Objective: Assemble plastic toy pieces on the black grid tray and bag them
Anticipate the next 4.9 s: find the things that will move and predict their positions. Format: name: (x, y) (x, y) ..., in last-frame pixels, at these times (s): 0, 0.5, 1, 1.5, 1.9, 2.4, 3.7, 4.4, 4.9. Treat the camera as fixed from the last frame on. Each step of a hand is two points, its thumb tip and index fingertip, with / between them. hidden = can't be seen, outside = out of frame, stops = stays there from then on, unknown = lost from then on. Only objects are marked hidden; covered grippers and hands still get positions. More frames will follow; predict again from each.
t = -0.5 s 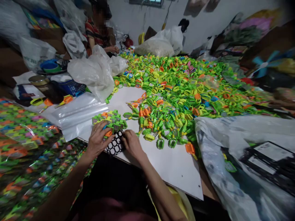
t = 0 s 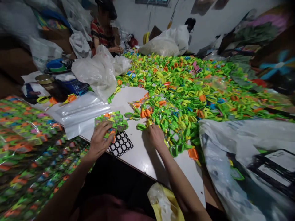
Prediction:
black grid tray: (116, 135) (114, 137) (112, 133) (114, 135) (111, 134) (109, 134) hidden (115, 137) (115, 137)
green toy piece: (150, 124) (131, 139) (118, 130) hidden hidden hidden hidden hidden hidden
orange toy piece: hidden (151, 125) (151, 125) (151, 124) (148, 121) (122, 133) hidden hidden hidden
left hand: (112, 132)/(113, 125) (117, 130)/(120, 129) (120, 134)/(120, 128) (123, 131)/(123, 125) (117, 128)/(119, 127) (117, 127)/(119, 127) unknown
right hand: (150, 130)/(148, 129) (122, 138)/(122, 140) (117, 139)/(114, 139) (151, 118)/(151, 119) (136, 137)/(136, 135) (118, 136)/(118, 137) unknown

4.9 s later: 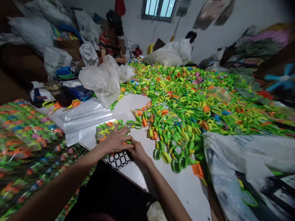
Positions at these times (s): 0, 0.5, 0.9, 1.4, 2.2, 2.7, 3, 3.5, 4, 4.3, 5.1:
black grid tray: (116, 147) (115, 140) (115, 141) (116, 140) (111, 143) (112, 140) (113, 137) (114, 142) (113, 139) (113, 138) (115, 137)
orange toy piece: (154, 135) (145, 127) (142, 150) (142, 149) (142, 149) (142, 149) (142, 149) (138, 148) (120, 147) (117, 146) hidden
yellow-green toy piece: hidden hidden hidden (152, 123) (129, 165) (116, 151) (112, 149) hidden hidden hidden hidden
left hand: (133, 146)/(130, 141) (131, 136)/(132, 130) (116, 131)/(116, 124) (118, 133)/(119, 128) (126, 166)/(127, 150) (116, 134)/(118, 126) (114, 139)/(118, 131) (115, 140)/(120, 136) (119, 147)/(121, 138) (120, 147)/(121, 140) (120, 138)/(121, 134)
right hand: (129, 145)/(126, 143) (144, 131)/(145, 127) (143, 144)/(142, 142) (152, 130)/(148, 130) (127, 169)/(128, 164) (113, 156)/(111, 154) (110, 155)/(108, 151) (139, 145)/(138, 145) (116, 152)/(113, 149) (115, 152)/(111, 145) (131, 130)/(131, 130)

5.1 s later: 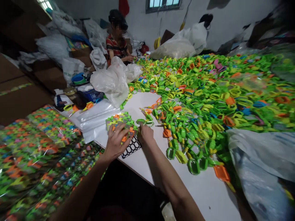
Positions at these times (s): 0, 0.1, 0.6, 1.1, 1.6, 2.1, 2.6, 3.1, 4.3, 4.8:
green toy piece: (149, 123) (147, 127) (133, 139) hidden hidden hidden hidden hidden hidden hidden
green toy piece: hidden hidden hidden hidden (170, 124) (152, 135) (137, 146) (133, 144) hidden hidden
orange toy piece: (167, 133) (167, 133) (167, 133) (167, 133) (167, 133) (167, 133) (167, 133) (167, 133) (149, 130) (140, 139)
left hand: (129, 137)/(130, 133) (130, 135)/(133, 135) (136, 143)/(133, 134) (133, 144)/(134, 139) (133, 145)/(134, 139) (134, 143)/(134, 139) (138, 150)/(136, 140) (137, 151)/(137, 137) (131, 128)/(130, 121) (140, 147)/(141, 135)
right hand: (141, 129)/(141, 128) (146, 135)/(147, 136) (131, 146)/(129, 144) (148, 144)/(145, 140) (164, 131)/(164, 131) (148, 144)/(148, 144) (134, 149)/(133, 146) (134, 149)/(131, 145) (150, 130)/(149, 130) (136, 145)/(135, 145)

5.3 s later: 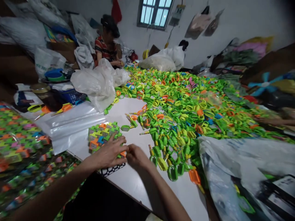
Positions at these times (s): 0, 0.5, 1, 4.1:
black grid tray: (107, 148) (109, 136) (108, 139) hidden
green toy piece: hidden (138, 138) (121, 159) hidden
left hand: (125, 156)/(127, 149) (128, 143)/(130, 135) (117, 136)/(116, 129) unknown
right hand: (131, 146)/(127, 143) (140, 154)/(138, 153) (115, 161)/(115, 161) (147, 142)/(143, 139)

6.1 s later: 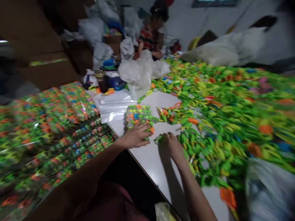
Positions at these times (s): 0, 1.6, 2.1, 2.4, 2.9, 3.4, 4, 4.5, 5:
black grid tray: (139, 123) (140, 124) (139, 126) (138, 126) (135, 124) (134, 126) (135, 125) (134, 123) (141, 130)
orange toy piece: hidden (200, 125) (164, 147) (159, 147) (159, 147) (159, 147) (159, 147) (159, 147) (157, 151)
green toy piece: hidden hidden hidden hidden (184, 138) (158, 129) stops
green toy piece: hidden hidden hidden hidden hidden (178, 136) (161, 147) (147, 139) hidden
left hand: (151, 142)/(151, 136) (150, 143)/(152, 139) (154, 148)/(156, 139) (151, 145)/(155, 140) (150, 147)/(150, 139) (150, 146)/(151, 138) (150, 148)/(152, 138) (149, 148)/(155, 140) (152, 156)/(157, 147)
right hand: (166, 141)/(162, 140) (191, 131)/(190, 128) (168, 145)/(163, 141) (185, 129)/(182, 128) (184, 139)/(186, 135) (180, 136)/(180, 133) (155, 146)/(153, 145) (143, 145)/(140, 139) (161, 147)/(155, 143)

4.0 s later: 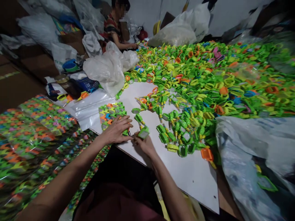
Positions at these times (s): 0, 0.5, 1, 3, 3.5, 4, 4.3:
black grid tray: (115, 122) (114, 120) (123, 124) hidden hidden hidden (85, 173)
green toy piece: (143, 133) (129, 131) hidden hidden hidden hidden hidden
clear plastic bag: (93, 109) (93, 109) (93, 109) hidden hidden (86, 131) (86, 136)
left hand: (132, 137)/(133, 128) (131, 138)/(136, 128) (135, 144)/(138, 135) unknown
right hand: (137, 134)/(136, 134) (129, 138)/(125, 133) (144, 133)/(139, 131) unknown

